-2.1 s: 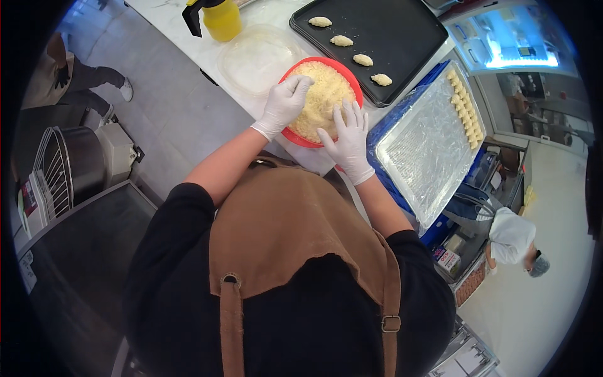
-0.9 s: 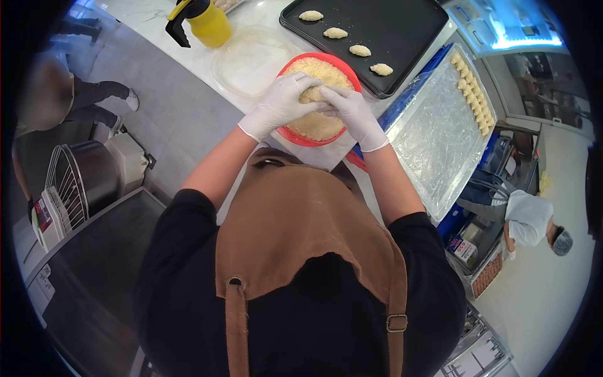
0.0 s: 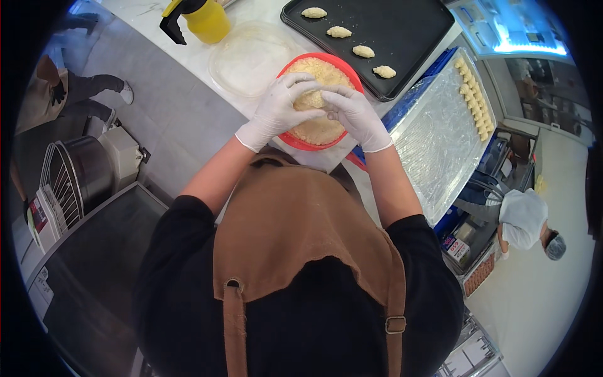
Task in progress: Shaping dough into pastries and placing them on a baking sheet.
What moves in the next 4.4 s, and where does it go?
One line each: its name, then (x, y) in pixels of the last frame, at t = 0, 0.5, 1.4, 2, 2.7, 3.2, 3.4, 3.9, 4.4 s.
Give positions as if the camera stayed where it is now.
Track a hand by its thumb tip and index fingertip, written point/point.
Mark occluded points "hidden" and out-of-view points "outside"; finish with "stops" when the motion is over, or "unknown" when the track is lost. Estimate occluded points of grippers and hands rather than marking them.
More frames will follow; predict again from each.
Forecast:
small crescent dough pastry: (309, 100) (341, 8) outside stops
small crescent dough pastry: hidden hidden hidden (462, 81) (342, 92) (334, 91) (331, 90) (323, 88) (326, 95)
left hand: (317, 110)/(315, 84) (317, 126)/(315, 100) (293, 121)/(298, 98) (304, 127)/(303, 91) (311, 96)/(320, 83) (295, 84)/(306, 77) (297, 87)/(308, 80) (304, 94)/(304, 70) (323, 109)/(323, 79)
right hand: (330, 92)/(320, 91) (349, 2)/(344, 5) (460, 82)/(466, 87) (452, 79)/(455, 77) (343, 90)/(337, 85) (300, 113)/(310, 87) (304, 118)/(314, 92) (321, 90)/(324, 85) (338, 84)/(325, 91)

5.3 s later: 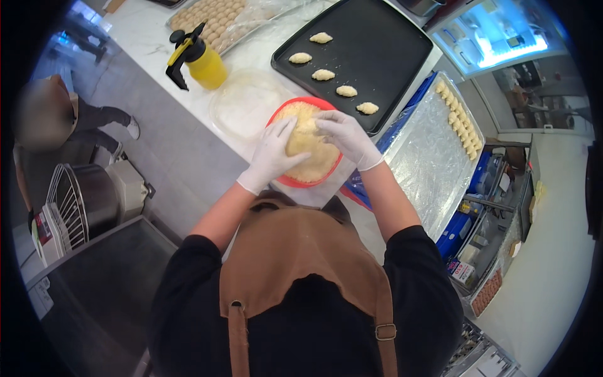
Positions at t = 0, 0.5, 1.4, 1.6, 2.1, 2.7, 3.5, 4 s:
small crescent dough pastry: (312, 125) (340, 53) stops
small crescent dough pastry: hidden hidden hidden hidden (409, 99) (305, 142) (308, 136) (315, 135)
left hand: (305, 155)/(300, 127) (302, 161)/(300, 136) (289, 156)/(294, 134) (287, 160)/(291, 137) (311, 146)/(323, 124) (285, 129)/(295, 118) (286, 127)/(291, 116) (301, 144)/(300, 115)
right hand: (321, 122)/(313, 119) (347, 55)/(344, 56) (444, 114)/(456, 118) (438, 111)/(446, 112) (415, 96)/(408, 90) (298, 165)/(304, 143) (304, 148)/(307, 130) (325, 125)/(315, 131)

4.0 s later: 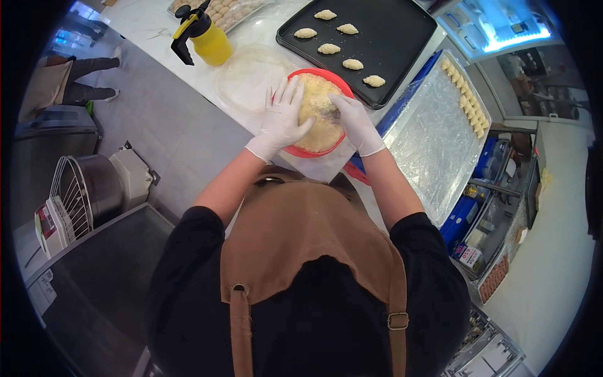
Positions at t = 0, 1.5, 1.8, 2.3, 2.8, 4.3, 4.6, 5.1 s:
small crescent dough pastry: (323, 104) (318, 109) (323, 103) (374, 45) stops
small crescent dough pastry: hidden hidden hidden hidden hidden (375, 94) (317, 100) (316, 103)
left hand: (309, 114)/(308, 84) (310, 123)/(312, 106) (308, 124)/(311, 101) (309, 128)/(310, 108) (300, 128)/(303, 109) (314, 123)/(322, 111) (294, 96)/(302, 87) (296, 97)/(302, 90)
right hand: (332, 95)/(323, 102) (328, 102)/(320, 99) (333, 100)/(326, 97) (380, 44)/(376, 46) (397, 48)/(398, 51) (383, 93)/(374, 84) (311, 112)/(314, 92) (301, 124)/(306, 97)

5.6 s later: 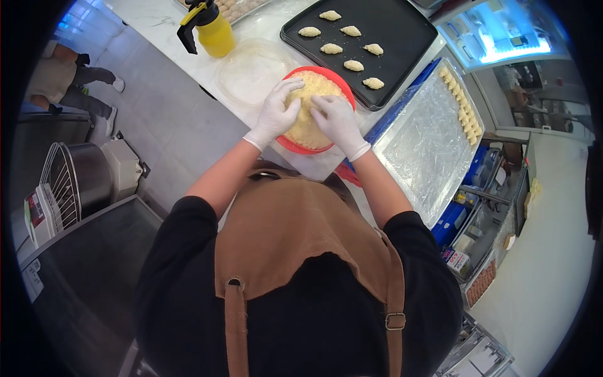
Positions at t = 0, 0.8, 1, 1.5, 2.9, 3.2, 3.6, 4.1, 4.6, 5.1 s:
small crescent dough pastry: (314, 104) (307, 106) (307, 104) (308, 108) (386, 64) (384, 64) (386, 64) stops
left hand: (299, 101)/(303, 84) (312, 116)/(305, 101) (308, 117)/(301, 108) (312, 118)/(311, 96) unknown
right hand: (311, 113)/(314, 100) (321, 102)/(325, 92) (310, 113)/(316, 96) (320, 106)/(317, 100) (388, 68)/(388, 60) (387, 70)/(384, 61) (373, 54)/(369, 43) (368, 53)/(365, 41) (449, 91)/(460, 96) (451, 112)/(455, 114)

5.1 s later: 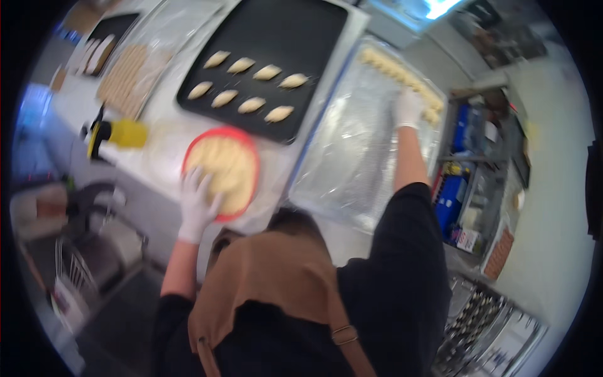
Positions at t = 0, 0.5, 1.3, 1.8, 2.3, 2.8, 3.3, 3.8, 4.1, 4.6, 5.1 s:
small crescent dough pastry: hidden (369, 98) (208, 187) (223, 186) (223, 176) (215, 179) (206, 184) (206, 180) (226, 99) (232, 33) (235, 34)
left hand: (218, 194)/(209, 173) (246, 173)/(247, 149) (200, 171)/(200, 157) (199, 170)/(201, 157) (221, 181)/(214, 161) (226, 182)/(219, 163) (220, 184)/(212, 172) (225, 185)/(212, 163) (233, 193)/(216, 167) (232, 197)/(220, 177) (228, 199)/(220, 178)
right hand: (402, 95)/(408, 94) (382, 86)/(372, 86) (226, 185)/(217, 176) (237, 186)/(234, 175) (233, 161)/(234, 163) (230, 160)/(233, 155) (224, 184)/(226, 158) (223, 167)/(222, 161) (243, 90)/(242, 91) (240, 30)/(241, 33) (295, 41)/(302, 47)

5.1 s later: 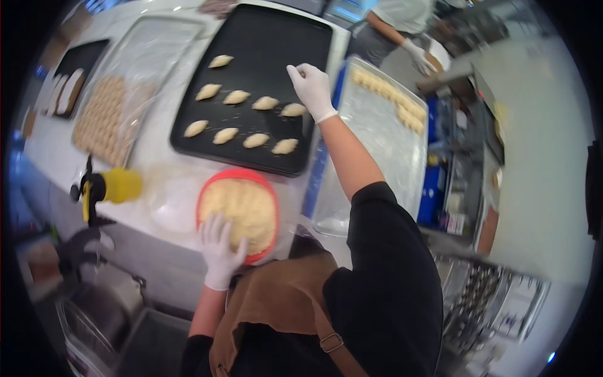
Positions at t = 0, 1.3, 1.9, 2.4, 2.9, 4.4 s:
small crescent dough pastry: hidden (416, 126) (316, 178) (238, 207) (239, 211) (245, 205)
left hand: (246, 239)/(235, 220) (262, 217)/(263, 188) (260, 207)/(259, 185) (215, 212)/(216, 196) (218, 213)/(218, 199) (233, 221)/(225, 204)
right hand: (295, 70)/(299, 75) (429, 119)/(422, 114) (331, 173)/(312, 171) (246, 216)/(240, 199) (244, 223)/(237, 213) (248, 198)/(245, 199)

